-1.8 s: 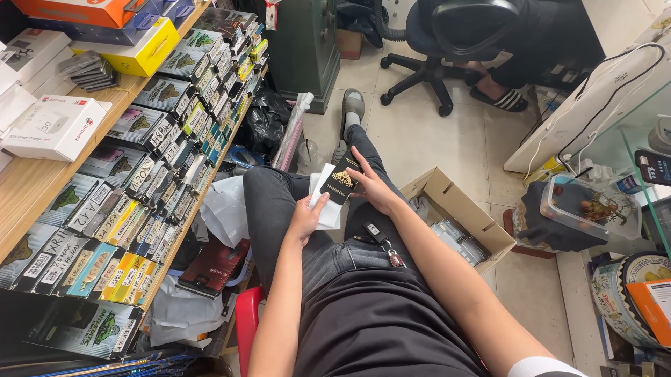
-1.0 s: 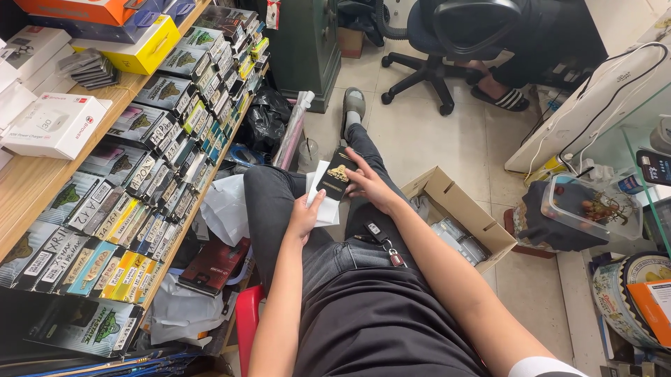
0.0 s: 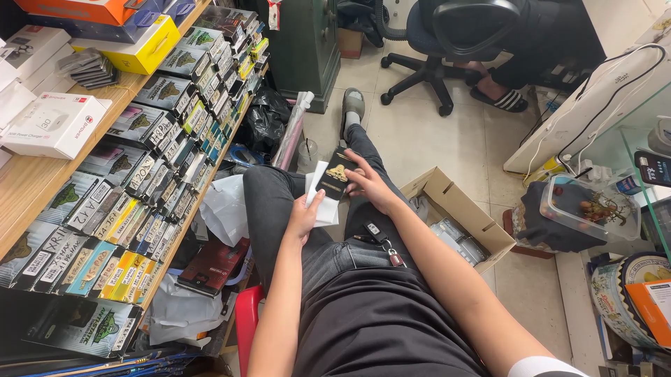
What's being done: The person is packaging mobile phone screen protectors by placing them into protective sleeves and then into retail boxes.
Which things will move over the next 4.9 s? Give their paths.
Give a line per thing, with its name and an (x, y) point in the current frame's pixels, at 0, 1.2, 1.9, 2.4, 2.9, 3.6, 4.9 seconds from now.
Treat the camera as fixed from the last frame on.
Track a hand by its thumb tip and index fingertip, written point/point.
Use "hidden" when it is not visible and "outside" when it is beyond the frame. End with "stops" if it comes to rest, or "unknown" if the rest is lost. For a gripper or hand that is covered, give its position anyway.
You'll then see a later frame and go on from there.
black screen protector with gold logo: (338, 173) (339, 173) (344, 173) (343, 177) (353, 158) (344, 167) hidden
white protective sleeve: (316, 183) (316, 183) (320, 183) (330, 214) (333, 209) (333, 209) (453, 170)
stack of white sleeves: (325, 207) (326, 210) (327, 207) (313, 184) (314, 183) (315, 182) (318, 198)
right hand: (345, 172)/(345, 151) (332, 202)/(320, 184) (344, 171)/(345, 167) (342, 172)/(347, 175) (360, 158)/(359, 159) (350, 173)/(354, 148) (469, 173)/(471, 172)

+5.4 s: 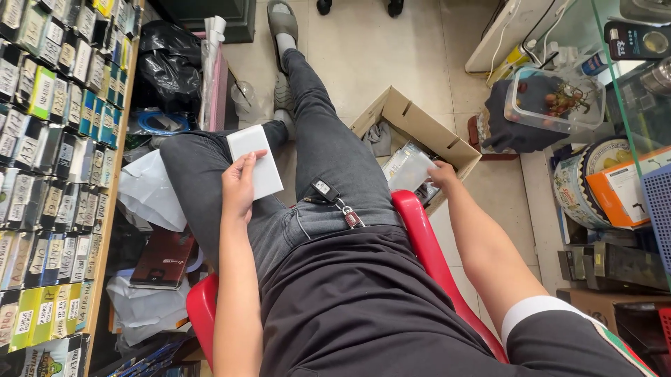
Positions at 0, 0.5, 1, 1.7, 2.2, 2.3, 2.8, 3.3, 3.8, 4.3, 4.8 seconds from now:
stack of white sleeves: (256, 161) (259, 160) (271, 158) (276, 159) (275, 161) (275, 162) (275, 150) (271, 153) (260, 152) (278, 163) (271, 151)
left hand: (253, 155)/(263, 152) (256, 161)/(261, 145) (274, 160)/(268, 142) (275, 154)/(273, 148) (279, 153)/(280, 159) (278, 152)/(280, 158) (274, 152)/(270, 147) (267, 157)/(248, 126) (251, 157)/(256, 134) (256, 149)/(285, 148) (265, 150)/(270, 148)
right hand: (427, 168)/(430, 163) (374, 101)/(376, 96) (278, 130)/(275, 118) (282, 113)/(285, 122) (278, 126)/(281, 131) (278, 125)/(282, 129) (288, 107)/(287, 115) (280, 121)/(280, 121) (278, 137)/(268, 129) (275, 147)/(274, 133) (285, 119)/(287, 111)

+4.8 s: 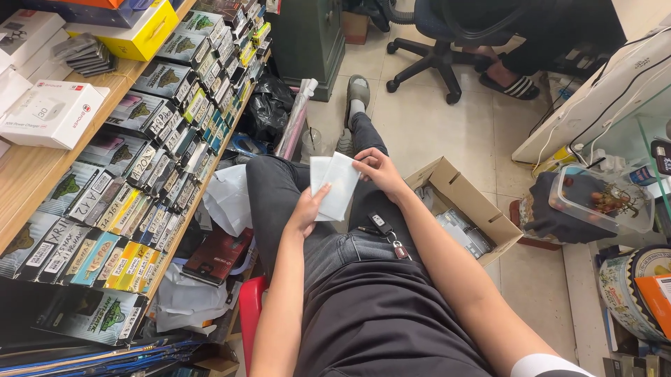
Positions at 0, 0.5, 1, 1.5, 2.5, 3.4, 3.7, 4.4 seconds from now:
black screen protector with gold logo: hidden hidden hidden (362, 163) (352, 171) (347, 173) (345, 172) (343, 168)
left hand: (330, 184)/(333, 184) (338, 187)/(334, 180) (341, 190)/(332, 176) (340, 190)/(324, 168) (329, 184)/(330, 169) (332, 184)/(317, 160) stops
right hand: (353, 163)/(355, 158) (355, 157)/(356, 163) (350, 162)/(351, 166) (363, 148)/(363, 154) (358, 153)/(358, 158) (347, 162)/(340, 150) (345, 167)/(341, 149) (342, 167)/(336, 150)

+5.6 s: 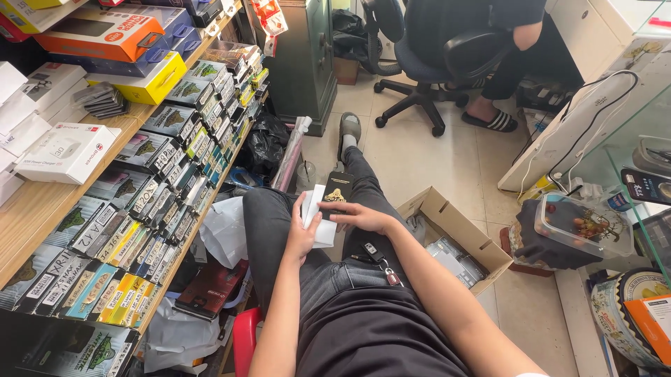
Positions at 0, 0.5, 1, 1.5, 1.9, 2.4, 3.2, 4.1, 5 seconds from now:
right hand: (328, 217)/(317, 203) (345, 187)/(348, 168) (332, 205)/(322, 200) (329, 203)/(320, 193) (330, 209)/(324, 214) (338, 193)/(337, 172) (342, 193)/(340, 175) (328, 209)/(322, 192) (331, 206)/(323, 192)

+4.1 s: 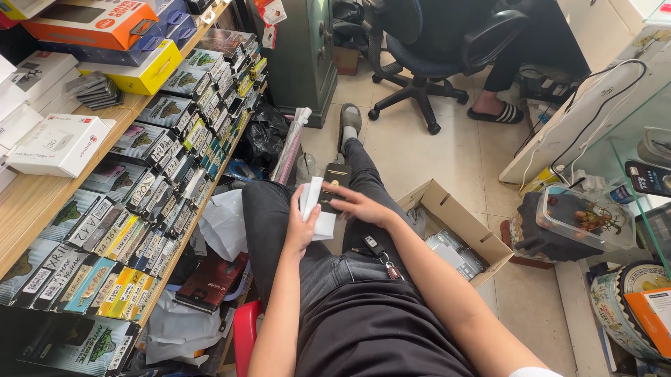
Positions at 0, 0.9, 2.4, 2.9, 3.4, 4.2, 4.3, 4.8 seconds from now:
right hand: (328, 202)/(322, 185) (331, 199)/(323, 185) (330, 202)/(320, 198) (330, 204)/(321, 189) (341, 185)/(340, 166) (333, 198)/(323, 188) (339, 191)/(335, 173) (329, 216)/(320, 213)

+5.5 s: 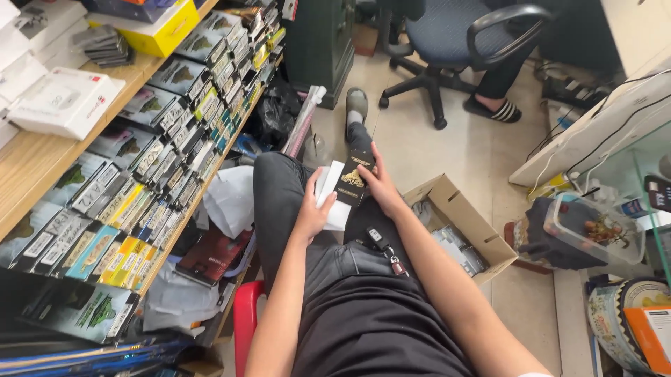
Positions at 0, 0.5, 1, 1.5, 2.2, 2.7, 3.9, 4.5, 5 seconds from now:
black screen protector with gold logo: (353, 178) (352, 175) (351, 180) (347, 173) (350, 175) (342, 170) (344, 174) (348, 175) (347, 170)
right hand: (357, 166)/(371, 143) (341, 182)/(336, 163) (353, 170)/(351, 153) (337, 194)/(325, 182) (340, 184)/(331, 177) (335, 197)/(325, 178) (349, 170)/(348, 154) (353, 167)/(354, 148) (338, 192)/(327, 179)

